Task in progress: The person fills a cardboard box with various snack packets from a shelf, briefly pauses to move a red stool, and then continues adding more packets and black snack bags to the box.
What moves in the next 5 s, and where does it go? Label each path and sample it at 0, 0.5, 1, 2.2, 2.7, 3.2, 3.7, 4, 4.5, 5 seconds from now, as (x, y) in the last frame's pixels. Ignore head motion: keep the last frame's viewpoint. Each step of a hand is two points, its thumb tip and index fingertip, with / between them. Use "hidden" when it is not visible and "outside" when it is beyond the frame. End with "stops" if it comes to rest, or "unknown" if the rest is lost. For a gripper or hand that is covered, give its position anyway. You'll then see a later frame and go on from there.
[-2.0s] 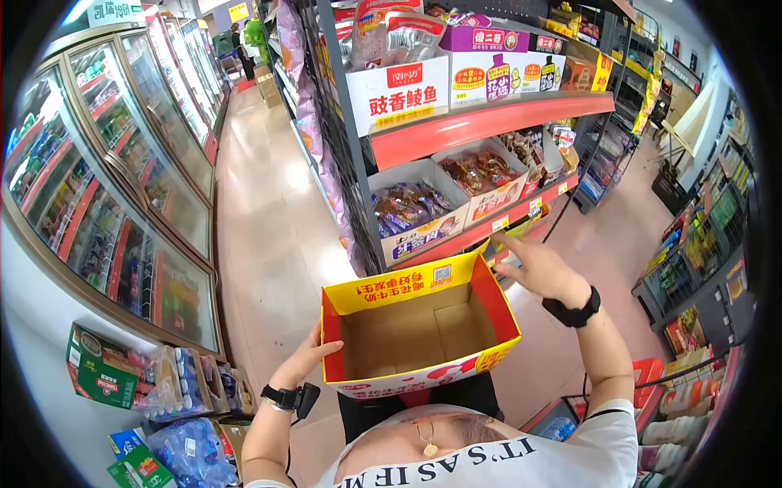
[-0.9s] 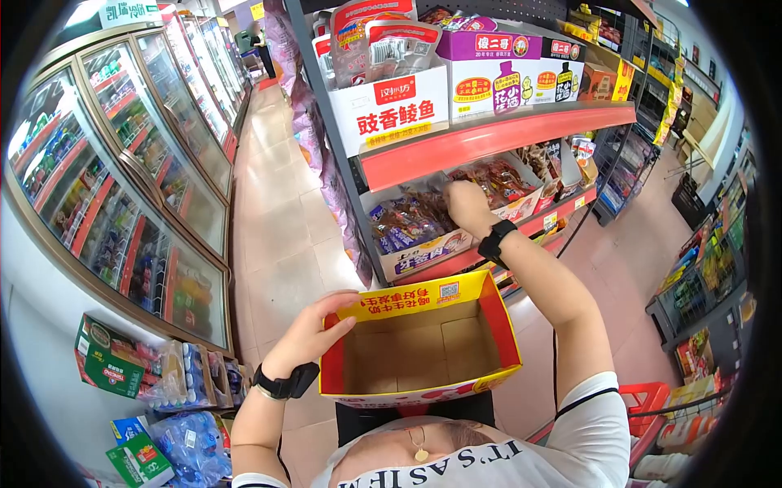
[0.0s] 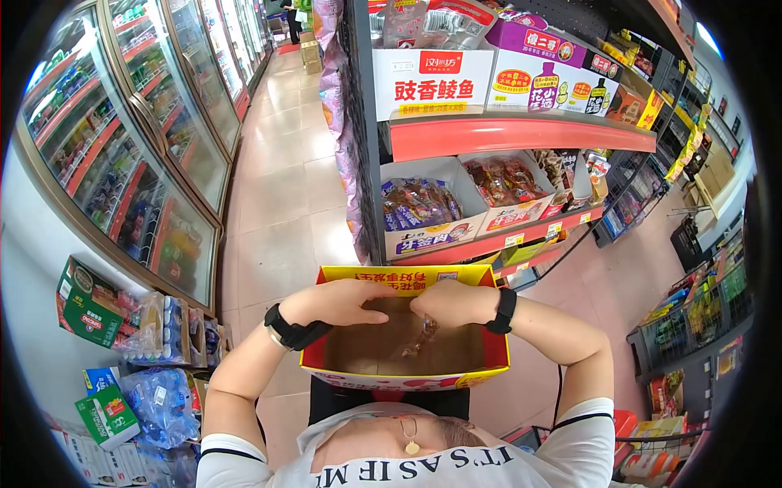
purple-edged clear snack packet: hidden (413, 198) (419, 198) (372, 338) (359, 345) stops
purple-edged clear snack packet: hidden hidden hidden hidden hidden (402, 203) (438, 248) (408, 323) (401, 361) (401, 361)
left hand: (383, 320)/(393, 294) (417, 283)/(417, 239) unknown
right hand: (431, 316)/(429, 315) (412, 209)/(422, 190) (427, 217)/(437, 182) (433, 249)/(428, 217) (393, 223)/(403, 211) (419, 201)/(416, 194) (464, 244)/(457, 241) (426, 302)/(416, 299) (430, 202)/(444, 189) (452, 209)/(454, 207)

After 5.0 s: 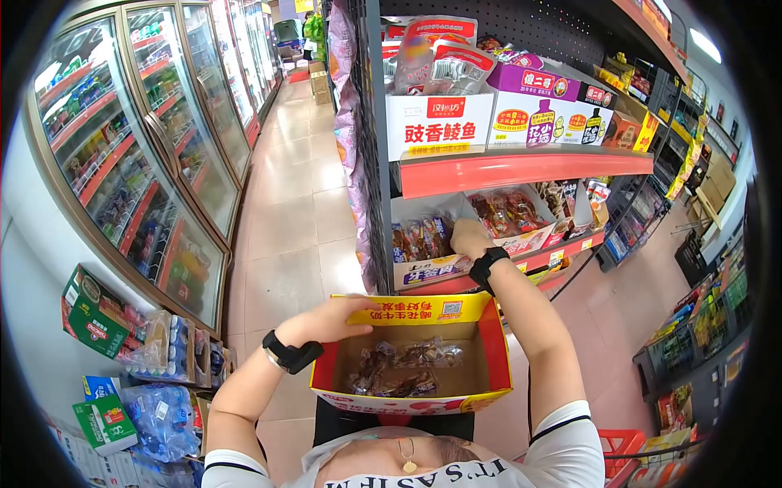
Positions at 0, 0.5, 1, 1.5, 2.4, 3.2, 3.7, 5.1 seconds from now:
purple-edged clear snack packet: (447, 235) (445, 239) (423, 359) hidden hidden hidden hidden hidden
bunch of purple-edged snack packets: hidden hidden hidden (404, 239) (402, 237) (410, 239) (438, 237) (413, 362)
left hand: (369, 328)/(379, 308) (354, 323)/(358, 300) (351, 341)/(362, 311) (350, 353)/(365, 315) stops
right hand: (457, 241)/(459, 239) (473, 252)/(474, 246) (434, 329)/(436, 325) (393, 256)/(409, 231) (409, 257)/(409, 241) (418, 231)/(423, 228) (462, 230)/(463, 228) (407, 255)/(421, 226)

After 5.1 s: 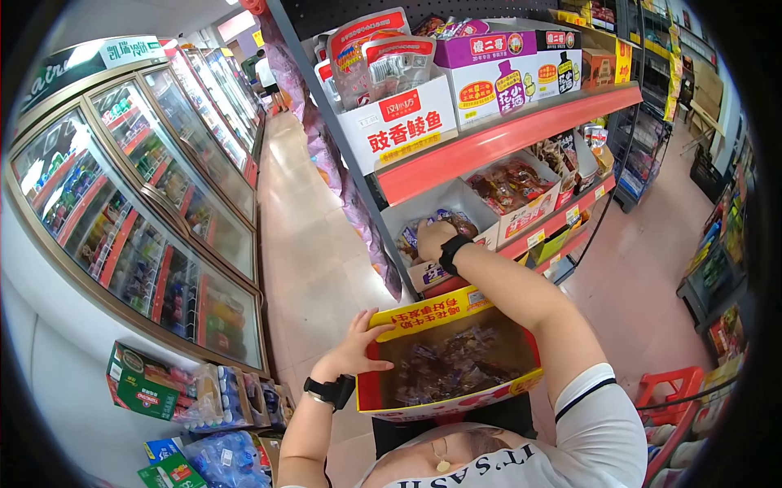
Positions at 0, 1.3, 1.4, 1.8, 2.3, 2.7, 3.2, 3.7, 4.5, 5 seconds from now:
yellow and red cardboard box: (447, 355) (453, 349) (453, 348) (456, 349) (462, 349) (465, 353) (468, 347) (463, 347) stops
bunch of purple-edged snack packets: (445, 224) (444, 216) (452, 237) (473, 345) (473, 345) hidden hidden hidden hidden hidden
bunch of purple-edged snack packets: hidden hidden hidden hidden hidden hidden (425, 242) (425, 242) (422, 225) (417, 225)
right hand: (421, 255)/(428, 222) (451, 207)/(447, 184) (464, 230)/(449, 207) (466, 270)/(450, 267) (466, 256)/(468, 240) (480, 295)/(482, 280) (497, 269)/(498, 255) (491, 260)/(496, 255) (494, 286)/(489, 260) (495, 289)/(486, 262)

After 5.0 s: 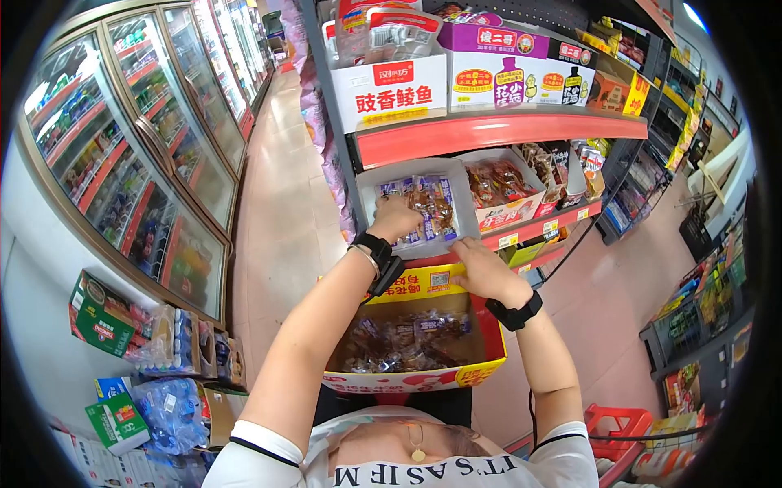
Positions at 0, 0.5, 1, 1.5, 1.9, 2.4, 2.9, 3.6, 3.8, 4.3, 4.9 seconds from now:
bunch of purple-edged snack packets: (392, 199) (397, 199) (412, 199) (421, 216) (427, 233) (390, 316) (393, 334) hidden hidden hidden hidden
purple-edged clear snack packet: hidden hidden hidden hidden hidden (440, 208) (440, 208) (438, 199) (439, 198) (430, 204) (447, 306)
left hand: (418, 219)/(402, 205) (406, 205)/(392, 196) (427, 224)/(423, 206) (433, 227)/(420, 212) (434, 240)/(432, 216) (378, 329)/(403, 299) (406, 281)/(413, 244) (398, 280)/(405, 258) stops

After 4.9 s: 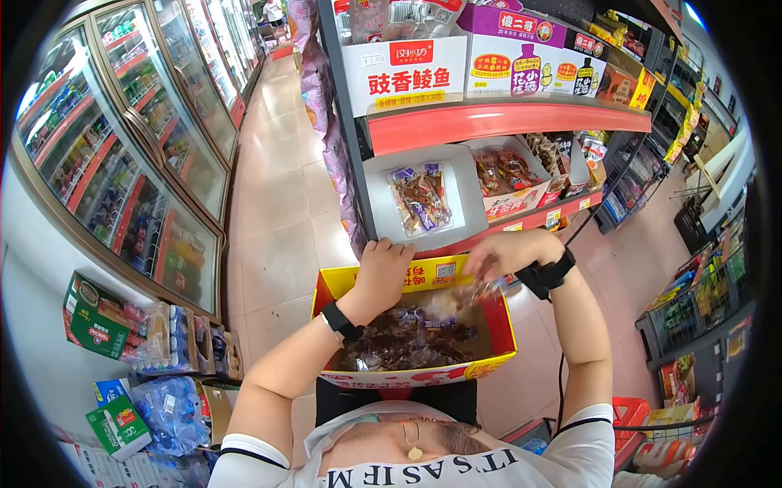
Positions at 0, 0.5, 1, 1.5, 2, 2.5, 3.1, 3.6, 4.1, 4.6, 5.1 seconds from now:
yellow and red cardboard box: (414, 322) (411, 322) (410, 323) (410, 323) (407, 321) (406, 321) (407, 321) (410, 322) (417, 320) (432, 322) (445, 320)
purple-edged clear snack packet: (457, 299) (428, 321) hidden hidden hidden hidden hidden hidden hidden hidden hidden
purple-edged clear snack packet: (428, 198) (417, 200) (432, 201) (413, 316) hidden hidden hidden hidden hidden hidden hidden
pair of purple-edged snack packets: (412, 201) (412, 201) (412, 201) (412, 201) (411, 199) (402, 203) (400, 217) (433, 190) (436, 324) hidden hidden
left hand: (400, 278)/(410, 248) (397, 278)/(409, 249) (399, 279)/(410, 250) (398, 280)/(410, 250) (394, 275)/(408, 250) (395, 274)/(408, 250) (397, 276)/(410, 250) (400, 286)/(411, 250) (410, 286)/(417, 257) (425, 265)/(429, 237) (421, 265)/(423, 237)
right hand: (489, 276)/(473, 273) (425, 216)/(435, 188) (450, 179)/(451, 182) (445, 249)/(442, 246) (424, 200)/(449, 179) (414, 205)/(420, 196) (394, 221)/(402, 214) (443, 220)/(447, 209) (489, 323)/(485, 303) (486, 339)/(484, 329) (489, 338)/(487, 331)

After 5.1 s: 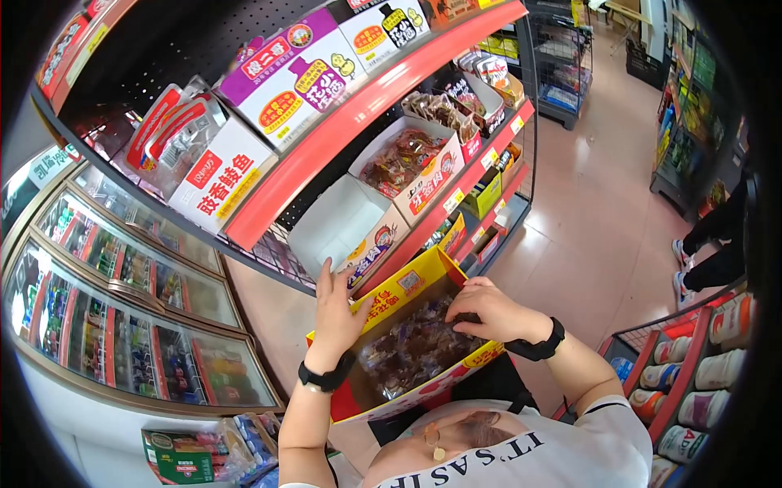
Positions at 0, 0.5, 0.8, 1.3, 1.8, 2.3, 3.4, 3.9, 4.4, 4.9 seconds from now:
yellow and red cardboard box: (406, 334) (407, 337) (416, 337) (423, 337) (431, 329) (438, 325) (451, 318) (442, 318) (448, 316) (451, 316)
bunch of red snack packets: hidden hidden hidden (393, 166) (383, 172) (388, 171) (472, 321) stops
bunch of red snack packets: hidden hidden hidden hidden hidden hidden (407, 152) (401, 154) (396, 154) (418, 225)
left hand: (362, 297)/(347, 274) (327, 375)/(329, 366) (344, 387)/(350, 376) (351, 394)/(357, 378) (363, 373)/(369, 364) (369, 366)/(373, 355) (369, 357)/(372, 346) stops
right hand: (458, 329)/(453, 323) (455, 326)/(450, 322) (476, 327)/(471, 320) (414, 180)/(414, 170) (398, 187)/(397, 179) (399, 178)/(399, 174) (425, 222)/(417, 219) (412, 176)/(421, 140) (416, 141)/(418, 139) (435, 203)/(439, 207)

